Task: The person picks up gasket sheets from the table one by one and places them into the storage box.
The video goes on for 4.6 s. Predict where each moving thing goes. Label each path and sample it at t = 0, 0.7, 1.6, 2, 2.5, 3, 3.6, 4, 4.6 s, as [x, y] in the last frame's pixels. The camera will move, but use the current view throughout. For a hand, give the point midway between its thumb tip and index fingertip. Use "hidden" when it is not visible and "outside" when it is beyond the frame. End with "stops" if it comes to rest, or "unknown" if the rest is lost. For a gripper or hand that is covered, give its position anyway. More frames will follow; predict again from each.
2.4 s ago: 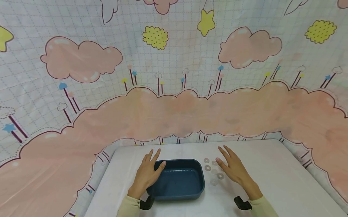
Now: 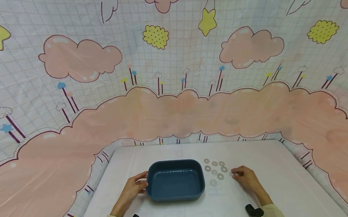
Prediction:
round metal gasket: [232, 174] [232, 173] [223, 161] [215, 159] [204, 158] [192, 158] [177, 162] [171, 165] [165, 170]
right hand: [229, 174] [229, 171] [221, 158] [213, 157] [202, 157] [189, 156] [174, 160] [168, 163] [162, 168]

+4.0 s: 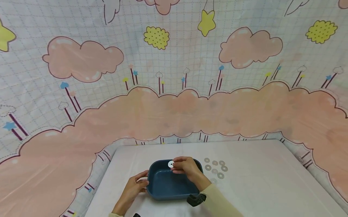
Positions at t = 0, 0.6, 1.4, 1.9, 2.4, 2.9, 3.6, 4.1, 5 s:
round metal gasket: [171, 164] [166, 169] [160, 175] stops
right hand: [169, 162] [163, 167] [158, 173] [159, 175] [161, 172] [165, 167] [183, 162] [199, 161] [220, 159]

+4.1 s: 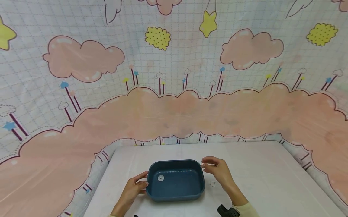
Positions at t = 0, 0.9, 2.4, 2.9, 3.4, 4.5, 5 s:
round metal gasket: [224, 170] [224, 170] [224, 170] [225, 170] [225, 168] [209, 159] [198, 160]
right hand: [199, 162] [220, 161] [222, 169] [223, 170] [223, 167] [206, 157] [196, 159]

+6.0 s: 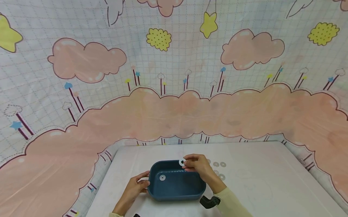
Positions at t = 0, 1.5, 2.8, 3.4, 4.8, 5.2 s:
round metal gasket: [182, 162] [170, 174] stops
right hand: [180, 160] [168, 173] [171, 170] [177, 163] [214, 155] [218, 154]

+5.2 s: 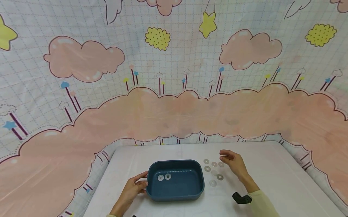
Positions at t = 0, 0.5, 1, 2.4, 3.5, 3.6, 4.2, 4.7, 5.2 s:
round metal gasket: [221, 165] [221, 165] [221, 165] [223, 165] [223, 163] [222, 162] [215, 161] [209, 161] [202, 162]
right hand: [217, 154] [219, 157] [218, 161] [221, 164] [219, 161] [219, 161] [213, 159] [207, 159] [200, 160]

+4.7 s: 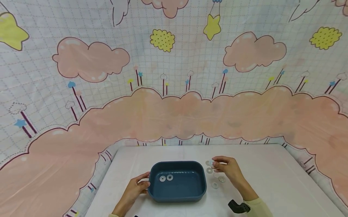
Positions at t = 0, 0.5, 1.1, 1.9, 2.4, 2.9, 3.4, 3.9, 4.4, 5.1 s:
round metal gasket: [212, 162] [205, 164] [198, 163] [185, 165] [179, 168] [177, 171] [177, 174] stops
right hand: [209, 161] [203, 161] [197, 162] [183, 163] [178, 166] [175, 170] [174, 173] [175, 174] [176, 173] [182, 167]

